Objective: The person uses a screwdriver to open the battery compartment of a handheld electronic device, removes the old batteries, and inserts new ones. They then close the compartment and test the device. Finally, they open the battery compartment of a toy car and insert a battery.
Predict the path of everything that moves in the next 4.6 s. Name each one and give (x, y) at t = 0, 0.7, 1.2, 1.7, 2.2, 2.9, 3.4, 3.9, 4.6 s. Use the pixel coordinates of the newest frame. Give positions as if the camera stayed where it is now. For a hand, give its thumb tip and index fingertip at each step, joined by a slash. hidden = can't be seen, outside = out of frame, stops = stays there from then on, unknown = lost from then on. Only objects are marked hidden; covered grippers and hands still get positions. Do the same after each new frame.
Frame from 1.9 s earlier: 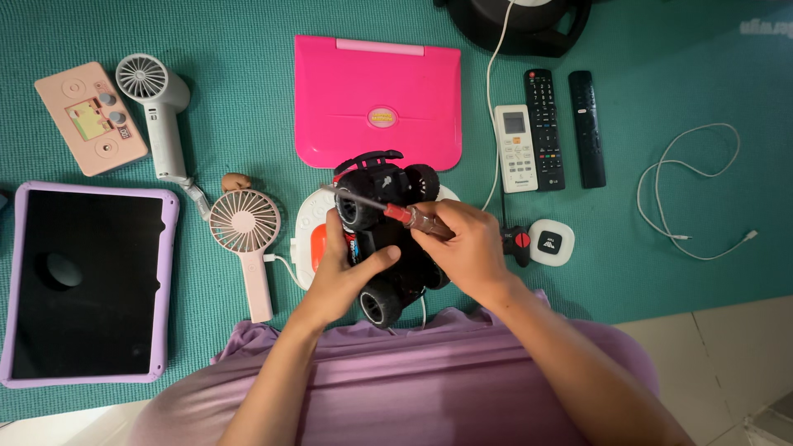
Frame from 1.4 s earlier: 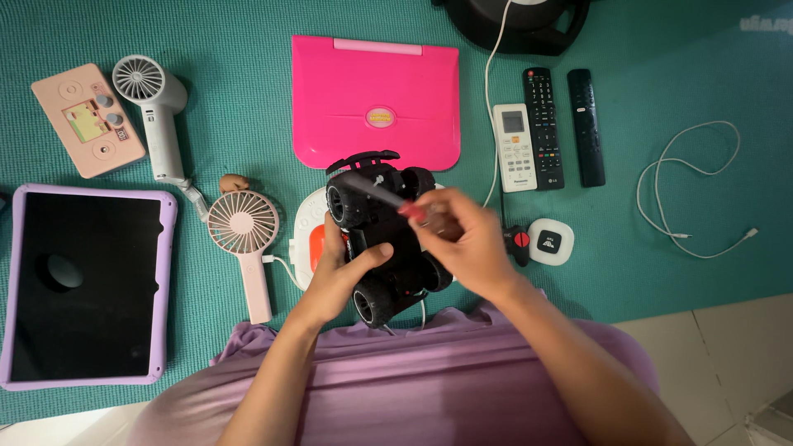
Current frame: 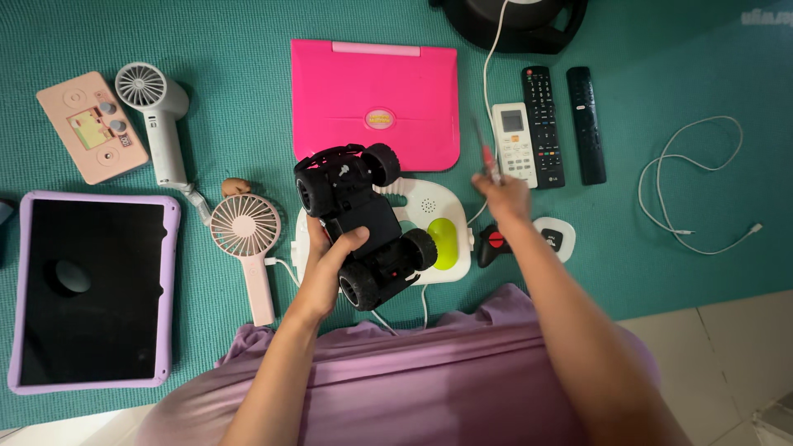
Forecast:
red and black toy car: (363, 225) (373, 231) (377, 234) (374, 234) (366, 225) (371, 230) (388, 241) (386, 239) (380, 232)
red-handled screwdriver: (488, 161) (472, 160) (455, 162) stops
black battery cover: (370, 225) (370, 225) (370, 242) (375, 245) (410, 221) (493, 222) hidden hidden (458, 266)
blue battery: hidden hidden hidden hidden (371, 233) (371, 233) (387, 253) (397, 227) (420, 202)
left hand: (361, 233)/(340, 194) (362, 237)/(352, 202) (342, 222)/(357, 199) (351, 226)/(351, 204) (325, 220)/(335, 189) (326, 222)/(347, 196) (345, 226)/(366, 196) (339, 220)/(370, 201) (328, 221)/(369, 202)
right hand: (470, 174)/(479, 185) (474, 181)/(485, 167) (400, 234)/(363, 210) (404, 238)/(373, 214) (425, 215)/(435, 196) (493, 184)/(483, 185) (406, 259)/(391, 235) (408, 244)/(405, 223) (427, 217)/(420, 202)

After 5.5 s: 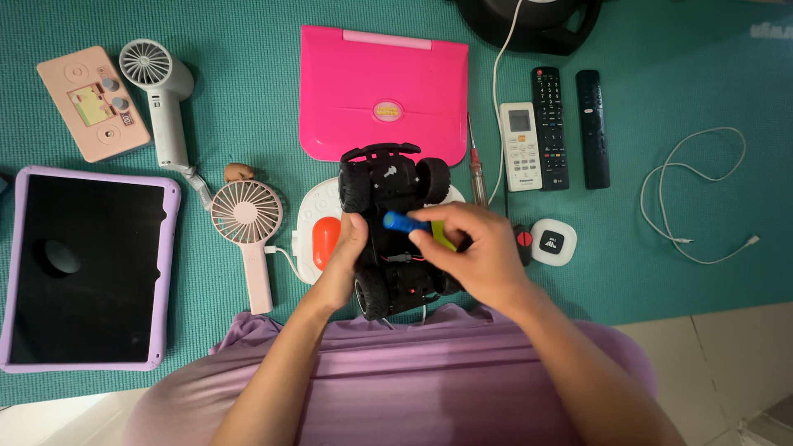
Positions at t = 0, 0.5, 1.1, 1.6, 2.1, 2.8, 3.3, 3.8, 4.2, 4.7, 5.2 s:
red and black toy car: (394, 230) (398, 236) (401, 240) (402, 239) (405, 241) (406, 243) (406, 244) (401, 239) stops
black battery cover: hidden hidden hidden (458, 227) (411, 251) (412, 252) (412, 253) (418, 253) (420, 251) (412, 257) (401, 245)
blue battery: (405, 224) (400, 244) (406, 244) (402, 246) hidden hidden hidden (401, 247) (401, 247) hidden hidden
left hand: (351, 213)/(376, 196) (379, 229)/(376, 191) (389, 256)/(386, 206) (385, 242)/(383, 200) (375, 229)/(381, 194) (380, 231)/(379, 196) (382, 234)/(378, 195) (374, 229)/(378, 195) (376, 232)/(377, 194) (381, 236)/(377, 197) (394, 250)/(380, 204)
right hand: (418, 238)/(416, 217) (414, 250)/(406, 228) (440, 245)/(440, 243) (476, 210)/(461, 207) (416, 237)/(409, 217) (418, 237)/(409, 219) (415, 240)/(409, 222) (424, 235)/(420, 221) (430, 230)/(423, 215) (414, 241)/(408, 225) (417, 249)/(406, 231)

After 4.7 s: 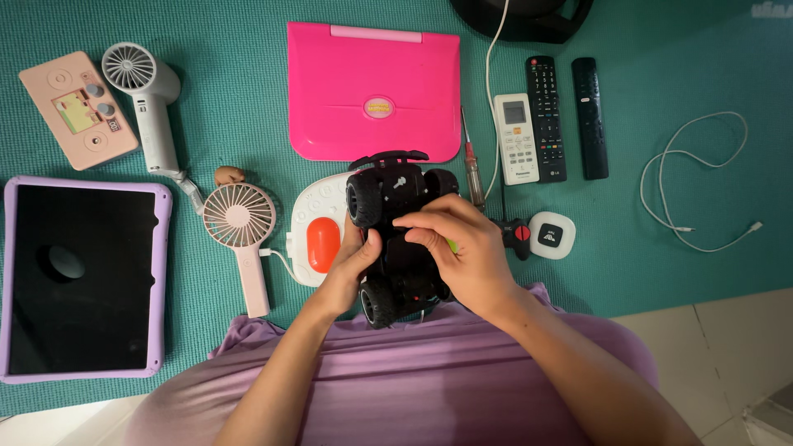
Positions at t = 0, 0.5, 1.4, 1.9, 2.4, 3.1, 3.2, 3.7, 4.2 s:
red and black toy car: (399, 237) (394, 232) (378, 218) (355, 233) (350, 216) (345, 192) (349, 194) (351, 195) (380, 189)
left hand: (374, 231)/(371, 191) (388, 245)/(374, 197) (374, 232)/(395, 225) (343, 203)/(397, 198) (340, 207)/(368, 194) (296, 187)/(341, 180) (295, 187)/(341, 180) (301, 190)/(347, 188) (327, 202)/(362, 206)
right hand: (407, 235)/(400, 219) (411, 244)/(399, 225) (378, 272)/(433, 202) (361, 322)/(375, 279) (378, 291)/(394, 220) (404, 231)/(413, 188) (399, 225)/(391, 200) (407, 223)/(392, 202) (384, 251)/(419, 170)

